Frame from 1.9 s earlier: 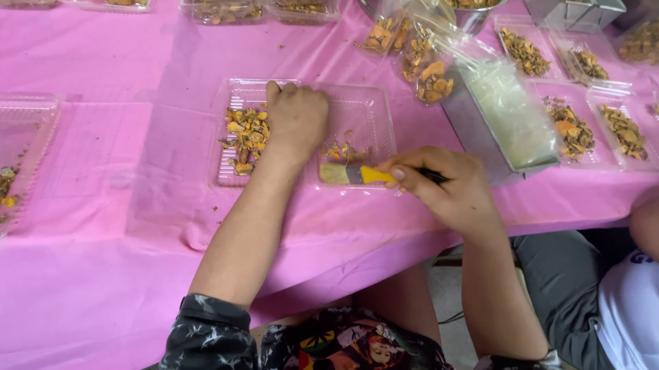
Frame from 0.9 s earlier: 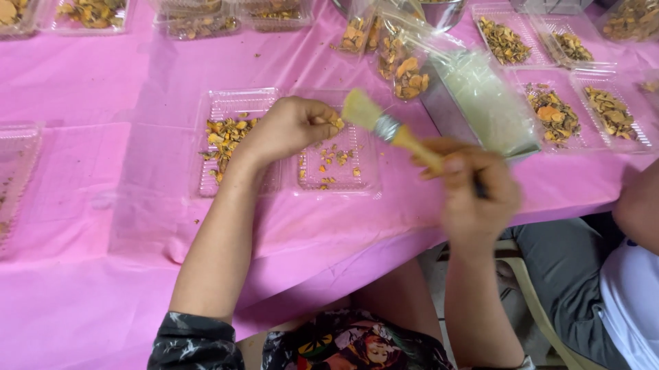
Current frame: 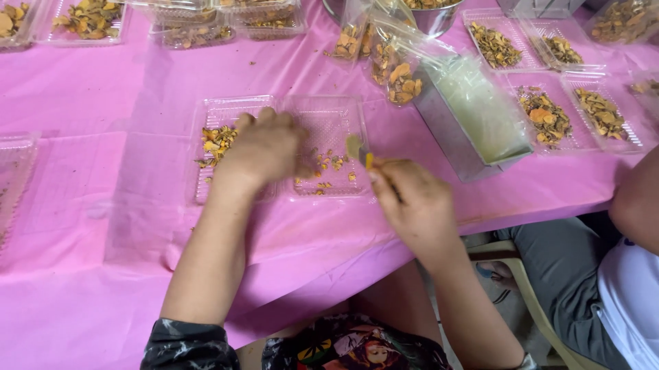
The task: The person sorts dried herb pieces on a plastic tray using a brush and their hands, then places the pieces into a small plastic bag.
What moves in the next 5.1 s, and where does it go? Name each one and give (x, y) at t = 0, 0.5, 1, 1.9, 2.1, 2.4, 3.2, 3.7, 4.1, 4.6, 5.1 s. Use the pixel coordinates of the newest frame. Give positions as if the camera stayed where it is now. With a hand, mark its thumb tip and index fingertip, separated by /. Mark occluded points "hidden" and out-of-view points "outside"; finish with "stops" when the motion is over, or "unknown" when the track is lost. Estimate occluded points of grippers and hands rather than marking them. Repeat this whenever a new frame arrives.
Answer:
yellow-handled paintbrush: (372, 161) (366, 156) (386, 157) (386, 160) (395, 176) (385, 175) (406, 181) (408, 183) (407, 182) (393, 166) (381, 163)
left hand: (310, 174)/(303, 146) (326, 173)/(314, 160) (321, 151)/(316, 153) (243, 121)/(251, 123) (266, 134)/(270, 123) (300, 169)/(295, 162) (311, 143)/(305, 144) (305, 151)/(304, 155) (316, 151)/(310, 153) (306, 161)/(295, 153) (307, 150)/(300, 145)
right hand: (368, 170)/(372, 176) (372, 161)/(373, 169) (400, 156)/(396, 169) (403, 161)/(401, 173) (402, 169)/(409, 178) (395, 164)/(398, 181) (425, 171)/(424, 195) (425, 173)/(426, 197) (427, 170)/(428, 194) (413, 163)/(410, 186) (410, 150)/(402, 167)

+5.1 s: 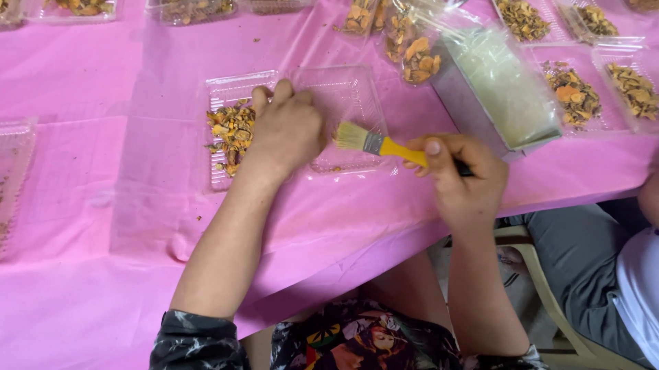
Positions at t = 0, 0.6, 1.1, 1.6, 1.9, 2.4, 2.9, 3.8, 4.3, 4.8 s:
yellow-handled paintbrush: (399, 150) (387, 137) (392, 134) (378, 128) (370, 125) (374, 126) (378, 128) (468, 140) (443, 145) (427, 127)
dried orange herb piece: hidden hidden hidden hidden hidden hidden hidden hidden (343, 130) (343, 98)
left hand: (317, 135)/(310, 129) (297, 119)/(295, 97) (306, 119)/(293, 96) (303, 111)/(291, 93) (300, 108)/(291, 98) (300, 105)/(292, 99) (303, 108)/(295, 97) (339, 123)/(326, 132) (344, 135)/(325, 136) (347, 99)/(354, 94)
right hand: (432, 136)/(422, 155) (408, 112)/(398, 122) (404, 103)/(399, 116) (362, 118)/(379, 131) (371, 110)/(386, 124) (351, 123)/(368, 141) (384, 109)/(395, 133) (511, 119)/(492, 127) (473, 132)/(459, 136) (472, 162)/(463, 161)

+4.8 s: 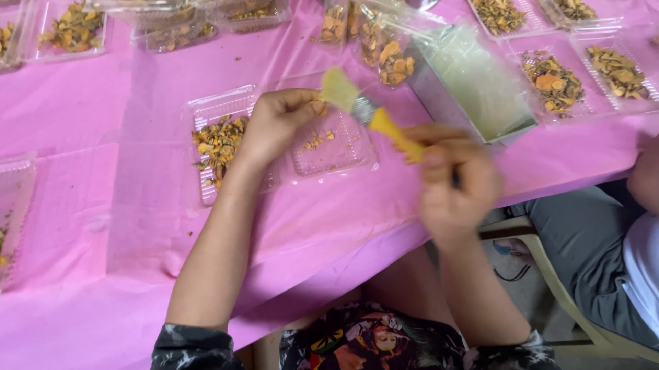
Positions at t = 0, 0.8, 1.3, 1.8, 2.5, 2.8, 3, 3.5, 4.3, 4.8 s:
yellow-handled paintbrush: (389, 127) (366, 140) (389, 139) (353, 145) (363, 131) (364, 130) (366, 129) (368, 131) (316, 57) (315, 62)
dried orange herb piece: (320, 106) (303, 104) hidden hidden hidden hidden hidden hidden hidden hidden
left hand: (324, 106)/(330, 100) (308, 107)/(317, 96) (231, 136)/(243, 124) (294, 155)/(294, 151) (300, 139)/(298, 142) (318, 136)/(319, 136) (333, 155)/(335, 139) (322, 141)/(322, 126) (325, 151)/(309, 146) (326, 135)/(319, 138)
right hand: (433, 157)/(429, 157) (387, 145)/(389, 156) (422, 128)/(414, 147) (375, 151)/(377, 148) (391, 138)/(389, 136) (391, 136)/(389, 133) (394, 135)/(391, 132) (394, 136)/(391, 133) (332, 70)/(330, 61) (331, 68)/(328, 60)

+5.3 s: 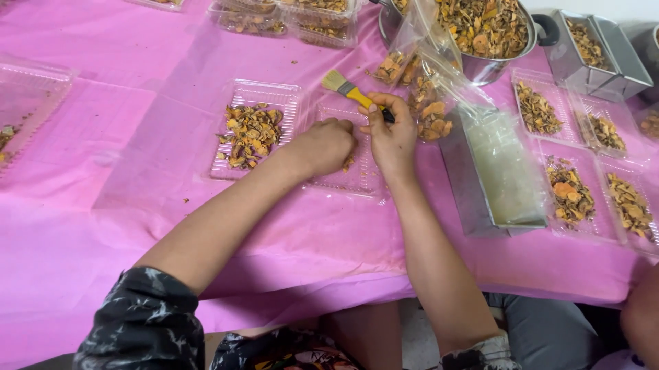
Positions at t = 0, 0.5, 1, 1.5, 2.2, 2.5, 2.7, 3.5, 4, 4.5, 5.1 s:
left hand: (348, 157)/(346, 151) (316, 133)/(316, 135) (326, 144)/(319, 144) (337, 160)/(332, 159) (343, 166)/(342, 166) (344, 167)/(341, 165) (344, 162)/(343, 160) (249, 119)/(270, 117) (333, 163)/(323, 152) (328, 153)/(326, 154) (263, 119)/(268, 117)

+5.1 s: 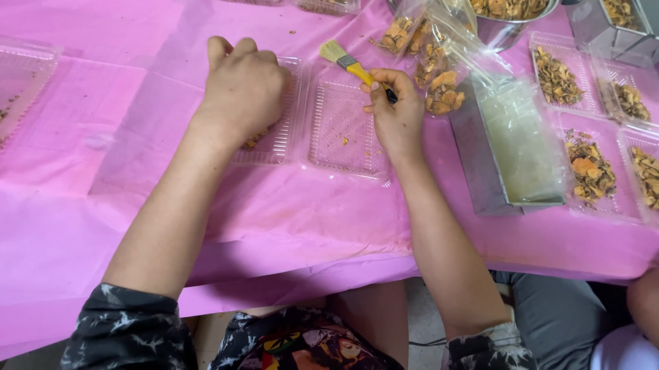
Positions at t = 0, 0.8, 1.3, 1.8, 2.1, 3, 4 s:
yellow-handled paintbrush: (359, 72) (350, 70) (358, 70) (357, 69) (356, 72) (364, 151) (352, 163)
clear plastic clamshell tray: (305, 115) (301, 116) (302, 114) (302, 114) (311, 120) (327, 132) (327, 132)
left hand: (260, 94)/(266, 92) (274, 87)/(267, 86) (264, 92)/(272, 98) (273, 76)/(267, 87) (262, 65)/(261, 74) (225, 358)/(221, 322) (273, 320)/(274, 291)
right hand: (373, 83)/(372, 77) (373, 84)/(372, 77) (373, 85)/(371, 76) (373, 84)/(371, 75) (378, 84)/(378, 74) (415, 174)/(413, 145) (508, 160)/(532, 146)

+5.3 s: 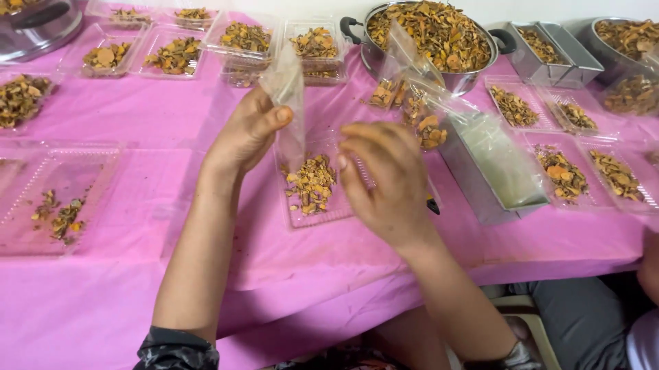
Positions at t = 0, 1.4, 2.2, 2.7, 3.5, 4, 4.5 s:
small clear plastic bag: (287, 103) (317, 112) (313, 118) (324, 124) (329, 129) (327, 141) (239, 133)
left hand: (297, 112)/(301, 68) (305, 120)/(314, 134) (306, 134)/(299, 146) (321, 151)/(314, 162) (337, 172)/(301, 91) (333, 162)/(322, 114) (264, 133)/(233, 100)
right hand: (342, 153)/(340, 145) (308, 133)/(313, 133) (330, 137)/(331, 129) (349, 135)/(333, 114) (333, 128)/(341, 125) (337, 135)/(334, 120) (310, 195)/(307, 158)

